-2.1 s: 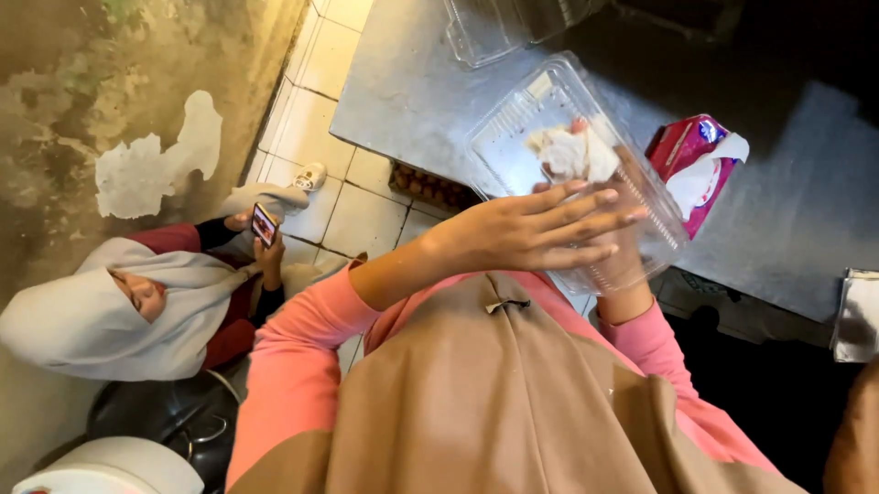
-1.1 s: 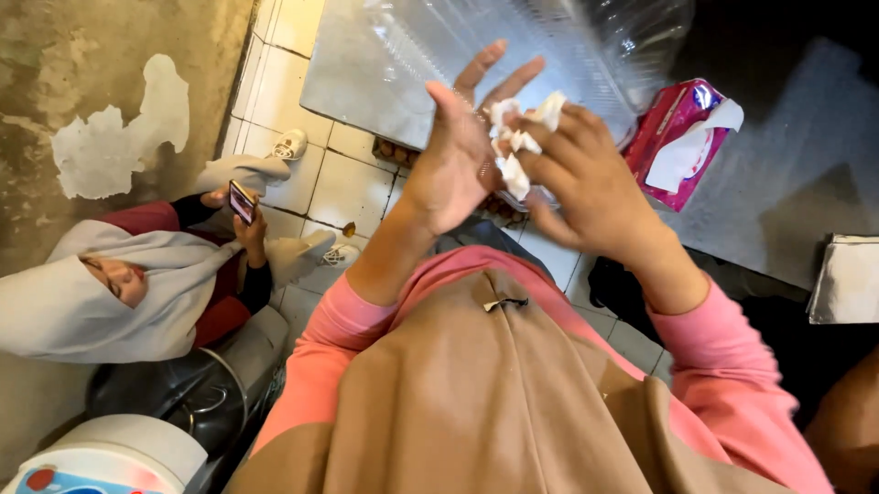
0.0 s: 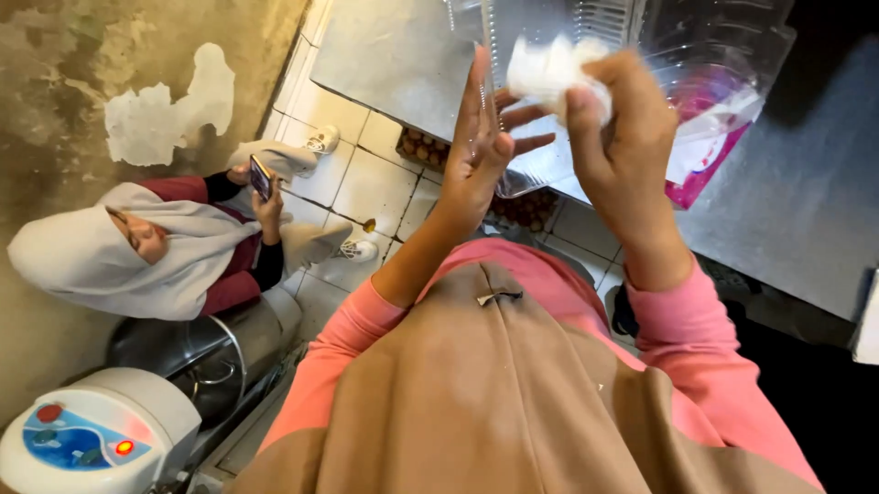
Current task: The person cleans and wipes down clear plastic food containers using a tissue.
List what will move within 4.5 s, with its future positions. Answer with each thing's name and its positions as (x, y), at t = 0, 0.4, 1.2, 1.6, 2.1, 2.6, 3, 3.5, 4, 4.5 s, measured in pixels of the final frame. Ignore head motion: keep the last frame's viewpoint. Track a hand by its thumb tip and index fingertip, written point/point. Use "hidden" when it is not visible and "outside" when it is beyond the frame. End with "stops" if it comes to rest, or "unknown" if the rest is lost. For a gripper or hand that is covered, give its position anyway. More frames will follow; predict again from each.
clear plastic clamshell container: (625, 82) (569, 82) (614, 78) (652, 87) (648, 98) (577, 48) (604, 55) (576, 57) (577, 68) (596, 64)
crumpled white tissue: (556, 75) (513, 157) (507, 113) (536, 82) (538, 131) (544, 103) (588, 119) (550, 135) (548, 148) (544, 150)
left hand: (503, 141)/(475, 56) (452, 157)/(427, 70) (454, 185)/(456, 82) (532, 210)/(498, 117) (513, 202)/(483, 103) (507, 176)/(529, 113) (506, 180)/(507, 110) (509, 174)/(504, 107) (533, 175)/(490, 109) (516, 168)/(482, 96)
right hand: (556, 111)/(565, 97) (512, 194)/(498, 167) (502, 157)/(499, 120) (527, 122)/(538, 82) (553, 133)/(546, 113) (521, 142)/(516, 117) (576, 117)/(579, 93) (522, 146)/(546, 148) (517, 175)/(527, 164) (539, 162)/(541, 135)

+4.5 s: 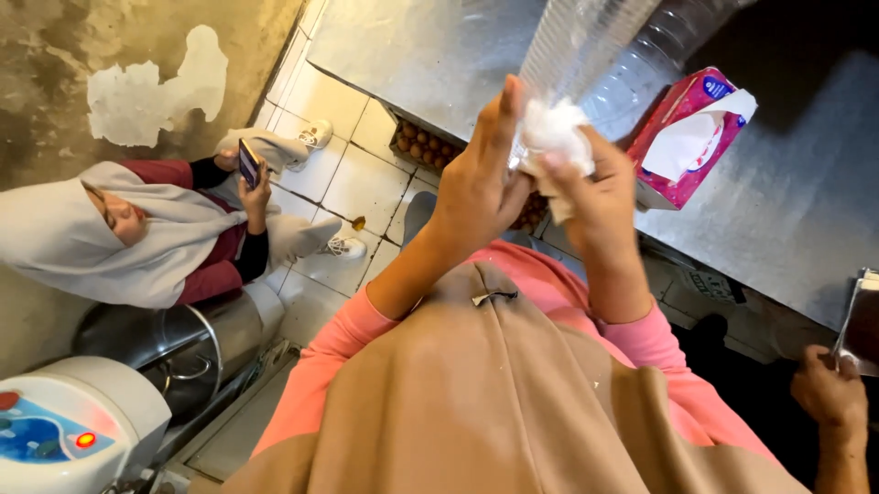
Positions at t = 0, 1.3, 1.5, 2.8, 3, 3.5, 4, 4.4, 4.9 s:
clear plastic clamshell container: (611, 55) (573, 112) (544, 110) (618, 101) (612, 89) (635, 82) (625, 98) stops
crumpled white tissue: (554, 141) (703, 84) (614, 43) (518, 74) (499, 85) (555, 77) (510, 135) (510, 112) (543, 90)
left hand: (523, 159)/(497, 81) (408, 126)/(409, 54) (403, 139)/(416, 59) (425, 107)/(463, 54) (446, 116)/(471, 67) (443, 101)/(484, 64) (452, 100)/(496, 74) (453, 108)/(496, 78) (460, 109)/(497, 79)
right hand: (547, 153)/(551, 126) (742, 62)/(741, 70) (590, 89)/(626, 58) (509, 95)/(510, 72) (494, 117)/(488, 102) (532, 94)/(537, 76) (507, 143)/(496, 122) (494, 146)/(495, 135) (527, 128)/(523, 121)

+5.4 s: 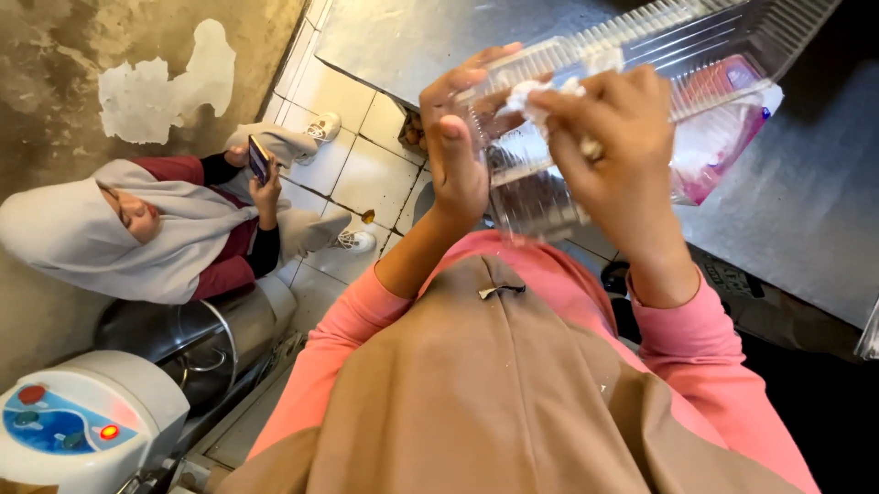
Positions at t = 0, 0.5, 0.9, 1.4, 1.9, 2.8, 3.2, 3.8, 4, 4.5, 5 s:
clear plastic clamshell container: (639, 89) (612, 99) (606, 88) (635, 97) (624, 89) (597, 95) (580, 92) (605, 97) (609, 97) (608, 103) (605, 105)
crumpled white tissue: (556, 96) (507, 143) (516, 125) (565, 79) (530, 147) (566, 101) (535, 121) (533, 136) (538, 137) (529, 150) (566, 126)
left hand: (444, 125)/(476, 82) (439, 128)/(474, 87) (444, 139)/(469, 92) (441, 139)/(466, 103) (452, 140)/(475, 99) (443, 133)/(459, 88) (458, 135)/(477, 95) (464, 148)/(484, 107) (471, 142)/(487, 108) (482, 154)/(499, 113) (463, 141)/(480, 98)
right hand: (550, 127)/(535, 105) (524, 174)/(486, 152) (495, 169)/(484, 137) (526, 126)/(518, 106) (536, 162)/(523, 125) (543, 148)/(520, 123) (506, 164)/(483, 136) (519, 172)/(493, 150) (530, 171)/(502, 160) (527, 183)/(503, 171) (537, 168)/(510, 142)

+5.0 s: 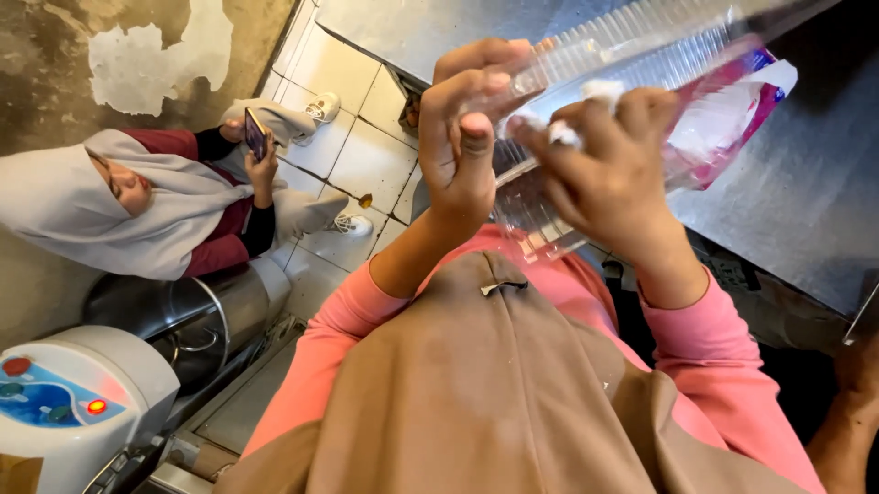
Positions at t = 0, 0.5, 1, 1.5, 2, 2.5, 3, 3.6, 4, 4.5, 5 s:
clear plastic clamshell container: (625, 89) (644, 93) (631, 86) (608, 84) (596, 83) (587, 101) (600, 108) (632, 107) (607, 108) (619, 99) (614, 81)
crumpled white tissue: (580, 113) (614, 100) (603, 109) (563, 111) (571, 117) (649, 74) (619, 114) (619, 103) (721, 59) (590, 103) (500, 202)
left hand: (474, 124)/(493, 79) (491, 122)/(513, 77) (495, 138)/(509, 96) (494, 125)/(506, 89) (479, 129)/(491, 92) (463, 133)/(475, 93) (459, 153)/(473, 113) (489, 176)/(510, 139) (450, 143)/(462, 98) (455, 138)/(470, 93) (420, 94)/(425, 57)
right hand: (547, 156)/(521, 127) (581, 151)/(548, 122) (565, 157)/(541, 131) (541, 160)/(521, 135) (545, 166)/(516, 124) (619, 115)/(600, 86) (609, 148)/(589, 130) (605, 141)/(598, 118) (711, 90)/(699, 50) (589, 124)/(604, 103) (532, 198)/(531, 174)

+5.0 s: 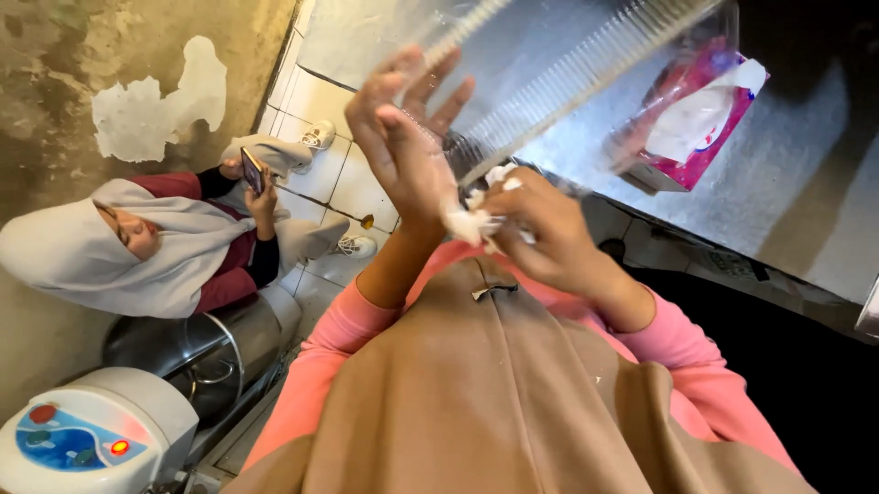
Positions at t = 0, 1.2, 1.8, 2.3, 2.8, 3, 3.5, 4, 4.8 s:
clear plastic clamshell container: (577, 89) (561, 71) (588, 75) (581, 82) (519, 95) (477, 70) (542, 90) (548, 84) (563, 115)
crumpled white tissue: (481, 213) (553, 112) (523, 119) (630, 71) (599, 31) (505, 102) (618, 45) (580, 99) (651, 16)
left hand: (391, 115)/(394, 80) (479, 191)/(486, 58) (482, 175)/(497, 74) (477, 166)/(514, 78) (497, 161)/(527, 67) (464, 128)/(488, 48) (513, 191)/(538, 94) (503, 188)/(521, 97) (535, 202)/(539, 129)
right hand: (512, 206)/(508, 184) (533, 117)/(556, 105) (500, 171)/(492, 152) (622, 111)/(668, 49) (579, 71)/(599, 19) (511, 141)/(507, 93) (594, 64)/(620, 48) (570, 131)/(581, 84) (665, 19)/(669, 8)

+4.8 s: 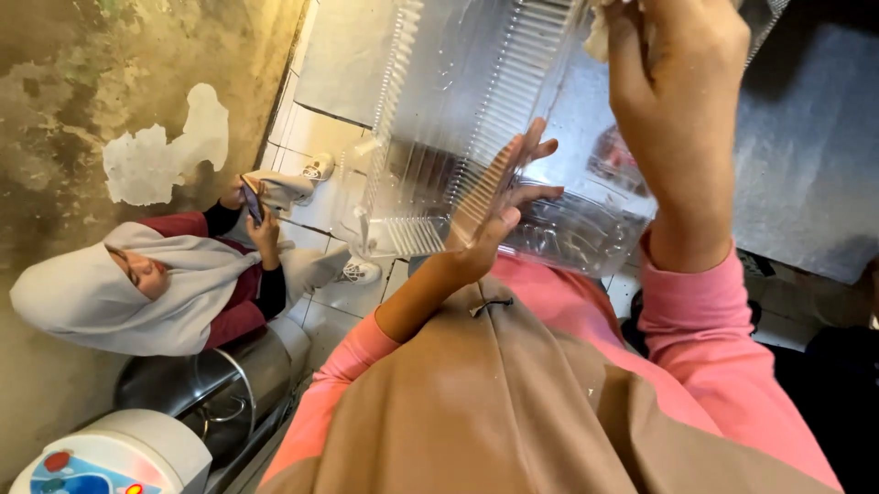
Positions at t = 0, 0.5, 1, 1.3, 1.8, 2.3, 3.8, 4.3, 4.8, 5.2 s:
clear plastic clamshell container: (536, 123) (536, 127) (657, 162) (604, 140) (561, 115) (568, 123) (517, 188) (540, 196) (545, 195) (527, 193)
crumpled white tissue: (604, 25) (548, 116) (598, 112) (584, 114) (556, 143) (582, 124) (556, 100) (534, 92) (524, 111) (522, 119)
left hand: (518, 210)/(513, 139) (503, 197)/(495, 124) (538, 197)/(539, 159) (532, 277)/(564, 185) (466, 218)/(527, 98) (490, 258)/(518, 125) (465, 220)/(448, 99) (504, 234)/(484, 106) (481, 230)/(471, 103) (486, 238)/(488, 106)
right hand: (619, 26)/(620, 15) (570, 155)/(553, 107) (583, 100)/(586, 95) (564, 127)/(589, 101) (541, 156)/(552, 110) (555, 136)/(576, 115) (519, 118)/(523, 94) (523, 102)/(551, 97) (503, 129)/(508, 106) (508, 133)/(506, 79)

